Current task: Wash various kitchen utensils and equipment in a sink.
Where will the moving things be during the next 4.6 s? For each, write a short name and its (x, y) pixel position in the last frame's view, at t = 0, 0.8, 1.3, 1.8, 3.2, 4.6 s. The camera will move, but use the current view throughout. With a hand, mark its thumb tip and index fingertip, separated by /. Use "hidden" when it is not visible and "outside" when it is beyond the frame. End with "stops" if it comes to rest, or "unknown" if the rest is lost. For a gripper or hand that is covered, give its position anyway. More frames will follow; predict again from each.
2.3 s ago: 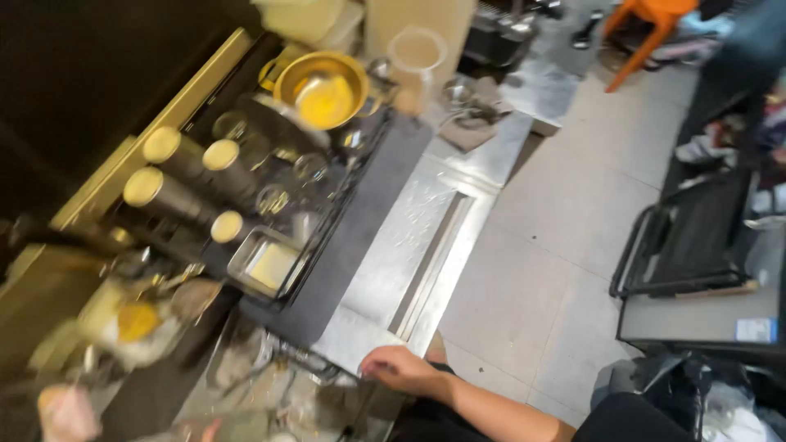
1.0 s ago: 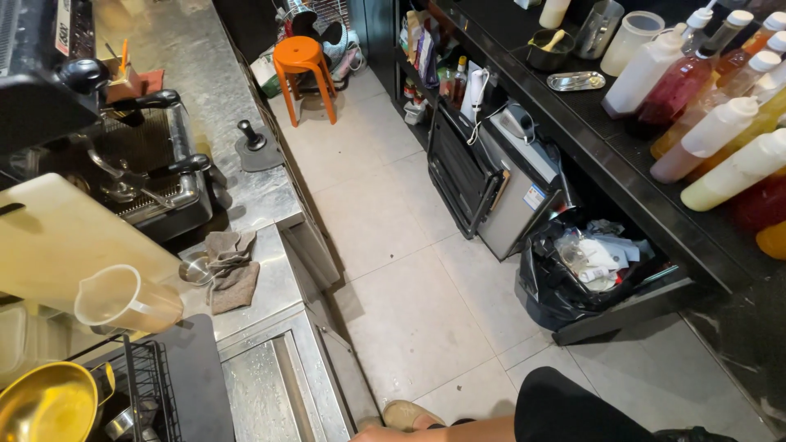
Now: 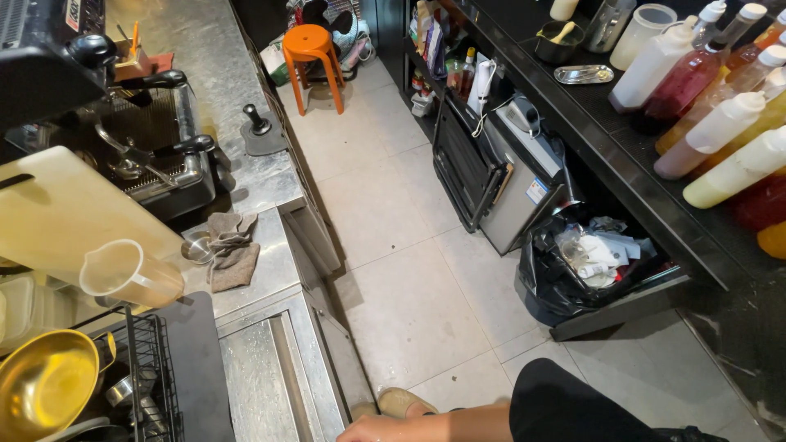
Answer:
right hand: outside (329, 417)/(326, 425) outside outside unknown

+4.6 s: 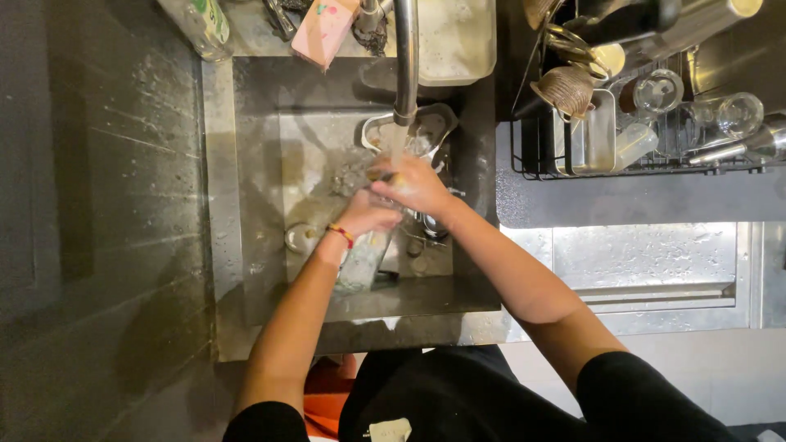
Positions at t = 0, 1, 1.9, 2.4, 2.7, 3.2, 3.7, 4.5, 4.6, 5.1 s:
clear glass carafe: (365, 249) (389, 172) (385, 186) (397, 210) (386, 192) (395, 154) (381, 183) (388, 197) (392, 197) (402, 201)
yellow sponge: (395, 180) (461, 43) (436, 33) stops
left hand: (397, 215)/(397, 205) (410, 185)/(393, 149) (348, 149)/(395, 130) (379, 161)/(410, 165) (403, 203)/(379, 178) (417, 183)/(402, 133) (354, 123)/(397, 131) (363, 154)/(387, 153) (362, 149)/(388, 151) (357, 139)/(384, 138)
right hand: (375, 187)/(377, 173) (447, 26)/(469, 9) (433, 150)/(417, 158) (459, 209)/(450, 207) (465, 187)/(457, 209) (456, 236)/(462, 229) (430, 183)/(427, 178) (387, 247)/(386, 208) (389, 247)/(391, 197) (405, 255)/(428, 193)

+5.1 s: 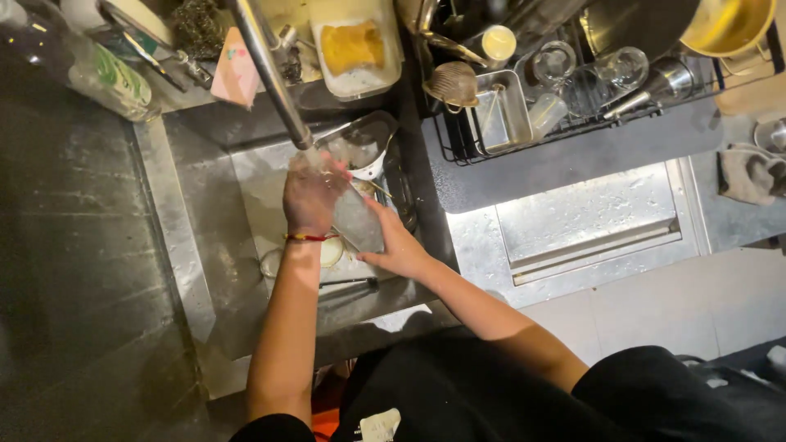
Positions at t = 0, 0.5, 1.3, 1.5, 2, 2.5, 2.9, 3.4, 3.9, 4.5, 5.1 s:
clear glass carafe: (348, 211) (377, 251) (459, 296) (499, 266) (612, 6) (604, 23) hidden hidden hidden hidden hidden
bunch of gold and silver spoons: hidden hidden hidden hidden hidden hidden hidden (327, 230) (288, 222) (294, 216) (303, 189)
left hand: (294, 163)/(319, 157) (357, 234)/(372, 221) (403, 240)/(426, 239) (389, 200)/(415, 200) (297, 134)/(318, 143) (315, 174)/(316, 170) (331, 204)/(331, 201) (315, 201)/(314, 196) (286, 214)/(283, 210) (296, 209)/(294, 204) (300, 196)/(302, 190)
right hand: (361, 261)/(369, 199) (387, 279)/(395, 225) (454, 300)/(451, 253) (497, 259)/(480, 221) outside (594, 16)/outside (341, 196)/(335, 193) (354, 175)/(356, 173) (336, 206)/(343, 207) (317, 202)/(310, 197) (302, 187)/(304, 186)

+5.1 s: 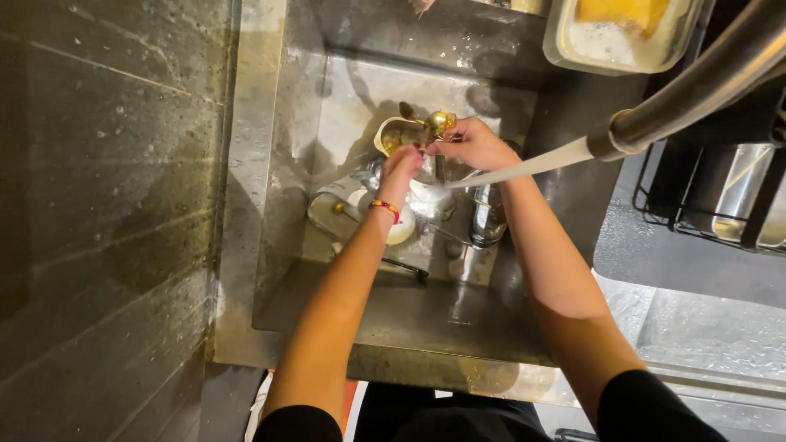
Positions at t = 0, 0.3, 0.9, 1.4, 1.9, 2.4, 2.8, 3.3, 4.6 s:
bunch of gold and silver spoons: (425, 150) (439, 156) (424, 151) (422, 170) (418, 214) (376, 202) (379, 198) (382, 188) (387, 211)
left hand: (412, 153)/(416, 147) (429, 134)/(435, 131) (404, 122)/(410, 121) (416, 132)/(418, 124) (465, 181)/(460, 182) (395, 187)/(389, 184) (383, 176)/(384, 178) (387, 162)/(394, 155) (380, 176)/(382, 177)
right hand: (433, 152)/(433, 151) (435, 154)/(435, 154) (472, 125)/(460, 127) (426, 132)/(431, 103) (454, 144)/(441, 135) (425, 149)/(424, 140) (424, 163)/(434, 154) (442, 179)/(447, 164) (437, 169)/(438, 159)

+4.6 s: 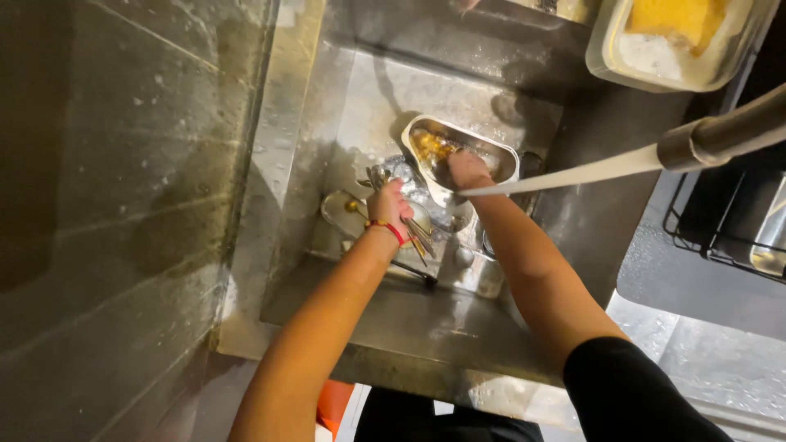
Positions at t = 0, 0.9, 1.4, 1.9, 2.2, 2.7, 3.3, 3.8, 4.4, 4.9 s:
bunch of gold and silver spoons: (399, 214) (415, 216) (405, 209) (403, 206) (409, 214) (408, 218) (391, 203) (394, 222) (399, 244) (342, 261)
white triangular strainer basket: (458, 155) (458, 155) (458, 155) (458, 155) (458, 155) (458, 155) (458, 155) (485, 102) (466, 117) (458, 126)
left hand: (395, 178)/(397, 180) (416, 183)/(418, 180) (403, 179)/(406, 179) (381, 170)/(399, 175) (398, 171)/(404, 181) (402, 181)/(400, 187) (383, 176)/(385, 179) (374, 195)/(385, 198) (385, 210)/(392, 211) (333, 236)/(338, 234)
right hand: (452, 177)/(453, 167) (427, 148)/(431, 150) (446, 162)/(445, 161) (460, 156)/(458, 146) (433, 159)/(437, 160) (443, 149)/(449, 146) (443, 182)/(437, 187) (513, 104)/(528, 85) (490, 128)/(495, 97) (376, 177)/(377, 171)

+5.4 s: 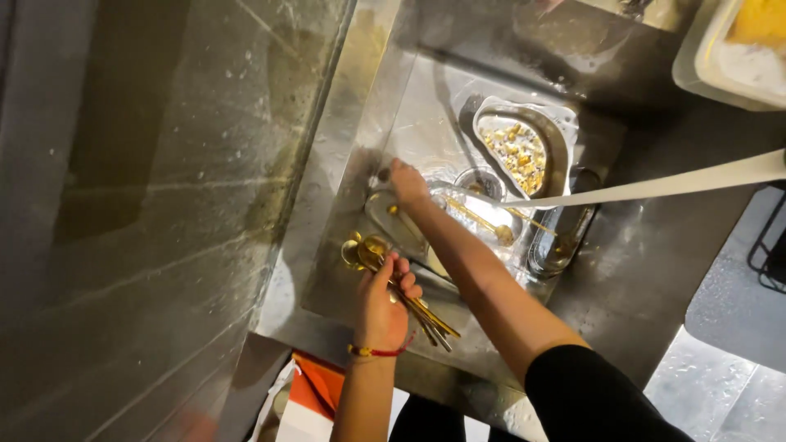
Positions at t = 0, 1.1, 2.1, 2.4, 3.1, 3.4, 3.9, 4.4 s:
bunch of gold and silver spoons: (398, 286) (425, 249) (436, 206) (425, 206) (456, 214) (467, 218) (471, 201) (489, 209)
left hand: (387, 257)/(393, 258) (422, 220)/(424, 224) (450, 170)/(457, 177) (441, 177)/(433, 191) (471, 197)/(470, 207) (488, 193)/(490, 215) (488, 199)/(485, 198) (511, 186)/(518, 205)
right hand: (400, 177)/(399, 164) (453, 149)/(435, 129) (480, 182)/(472, 188) (482, 230)/(481, 210) (491, 243)/(487, 238) (508, 212)/(503, 192) (510, 243)/(512, 234) (549, 191)/(546, 192)

